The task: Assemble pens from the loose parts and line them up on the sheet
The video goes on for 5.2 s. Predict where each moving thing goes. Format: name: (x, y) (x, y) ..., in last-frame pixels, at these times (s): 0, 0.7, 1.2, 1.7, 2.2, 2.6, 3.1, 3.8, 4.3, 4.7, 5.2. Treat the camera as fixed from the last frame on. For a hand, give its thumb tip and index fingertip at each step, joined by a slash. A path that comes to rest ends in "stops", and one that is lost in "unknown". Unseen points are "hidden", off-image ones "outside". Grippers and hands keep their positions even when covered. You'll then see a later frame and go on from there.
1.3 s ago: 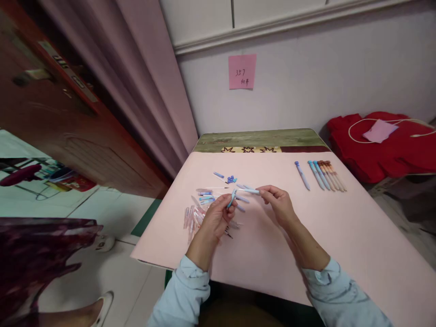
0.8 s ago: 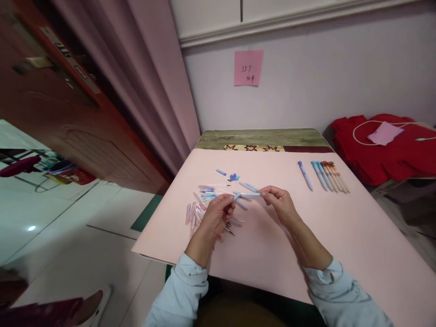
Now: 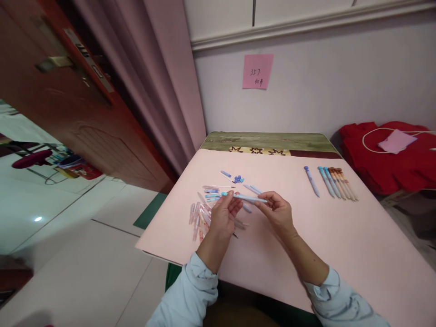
light blue pen body: (252, 200) (252, 201) (248, 201) (249, 200) (245, 200) (244, 200) (245, 202) (245, 204) (245, 204) (244, 205) (265, 183)
blue upper pen barrel: (229, 194) (229, 194) (226, 196) (226, 192) (225, 191) (225, 191) (229, 192) (231, 191) (231, 192) (233, 190) (262, 172)
left hand: (234, 192)/(232, 193) (235, 193)/(232, 194) (236, 196)/(231, 198) (237, 194)/(234, 194) (235, 193)/(232, 193) (234, 193)/(234, 193) (240, 195)/(239, 195) (241, 196)/(242, 198) (242, 196)/(243, 198) (243, 195)/(245, 200) (243, 174)/(241, 169)
right hand: (256, 203)/(259, 198) (254, 203)/(257, 205) (253, 204)/(252, 198) (254, 204)/(255, 203) (250, 207)/(251, 201) (254, 203)/(253, 213) (252, 204)/(253, 215) (250, 204)/(248, 217) (248, 211)/(249, 212) (249, 209)/(246, 218) (266, 194)/(263, 193)

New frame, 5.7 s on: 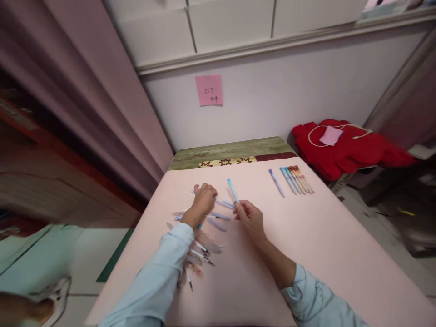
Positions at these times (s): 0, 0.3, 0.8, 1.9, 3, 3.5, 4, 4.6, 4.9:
light blue pen body: (235, 195) (234, 195) (229, 201) (216, 221) (273, 180) (283, 179) (282, 178) (284, 186) (284, 186)
blue upper pen barrel: (230, 184) (229, 184) (222, 191) (204, 214) (270, 170) (279, 173) (278, 173) (279, 177) (279, 177)
small blue pen topper: (214, 197) (214, 196) (212, 193) (195, 210) (268, 162) (276, 169) (276, 169) (277, 173) (277, 173)
left hand: (215, 199)/(219, 199) (215, 198)/(216, 198) (211, 192)/(210, 191) (197, 212)/(195, 204) unknown
right hand: (237, 204)/(236, 206) (236, 203)/(234, 207) (233, 210)/(230, 204) (225, 228)/(223, 222) (272, 192)/(273, 189) (289, 188)/(291, 188) (288, 185)/(288, 185) (244, 195)/(247, 195) (237, 201)/(237, 201)

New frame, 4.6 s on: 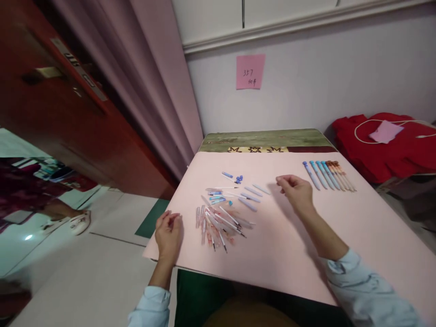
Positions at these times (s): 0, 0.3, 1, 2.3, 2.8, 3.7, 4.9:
blue upper pen barrel: (216, 197) (216, 197) (216, 197) (246, 200) (251, 190) (256, 189) (260, 186)
left hand: (179, 217)/(178, 216) (178, 217)/(177, 216) (209, 199)/(212, 199) (245, 206)/(245, 204) (226, 193)/(224, 191) (229, 201)/(231, 202) (257, 222)/(257, 223)
right hand: (278, 178)/(279, 179) (269, 183)/(268, 184) (271, 183)/(270, 184) (250, 203)/(247, 194) (258, 193)/(258, 195) (262, 189)/(264, 194) (265, 188)/(267, 188)

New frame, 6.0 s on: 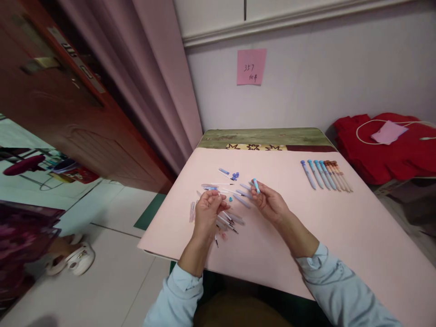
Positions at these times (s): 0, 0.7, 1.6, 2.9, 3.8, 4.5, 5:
blue upper pen barrel: (256, 186) (248, 193) (244, 196) (252, 188) (249, 181) stops
left hand: (223, 194)/(219, 194) (239, 199)/(233, 199) (241, 202)/(240, 199) (208, 186)/(210, 186) (220, 181)/(218, 183) (223, 183)/(220, 185) (220, 184)/(218, 187)
right hand: (257, 187)/(255, 182) (249, 193)/(247, 187) (246, 192)/(245, 193) (254, 189)/(249, 188) (253, 183)/(246, 185) stops

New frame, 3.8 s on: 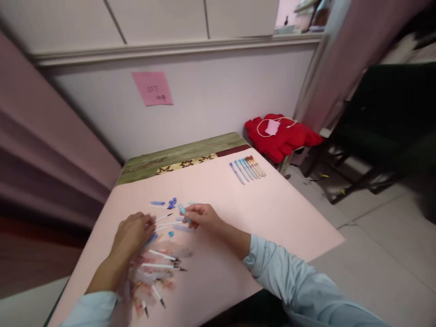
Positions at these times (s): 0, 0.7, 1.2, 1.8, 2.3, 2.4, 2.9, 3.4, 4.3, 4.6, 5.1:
blue upper pen barrel: (183, 212) (184, 210) (184, 211) (182, 213) (177, 230) (175, 232) (175, 233) (175, 235) (184, 231) (184, 232) (179, 234)
left hand: (155, 224)/(155, 226) (159, 224)/(157, 227) (156, 227)/(155, 232) (164, 212)/(162, 215) (163, 216)/(164, 217) (162, 219)/(163, 220) (164, 223)/(165, 223) (160, 225)/(163, 225) (170, 232)/(168, 236) (172, 233)/(169, 237) (162, 235)/(160, 234)
right hand: (186, 213)/(183, 216) (186, 213)/(183, 215) (186, 213)/(183, 216) (184, 217)/(182, 218) (180, 238)/(178, 236) (179, 240)/(177, 238) (179, 242)/(179, 239) (179, 244)/(178, 240) (187, 234)/(179, 231) (188, 234)/(178, 232) (183, 235)/(181, 235)

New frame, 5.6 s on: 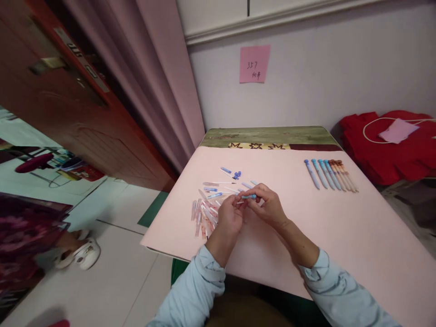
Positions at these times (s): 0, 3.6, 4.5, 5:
blue upper pen barrel: (249, 197) (252, 188) (239, 198) (239, 198)
right hand: (250, 199)/(244, 196) (252, 191)/(249, 190) (240, 205)/(239, 205) (240, 206)/(239, 205)

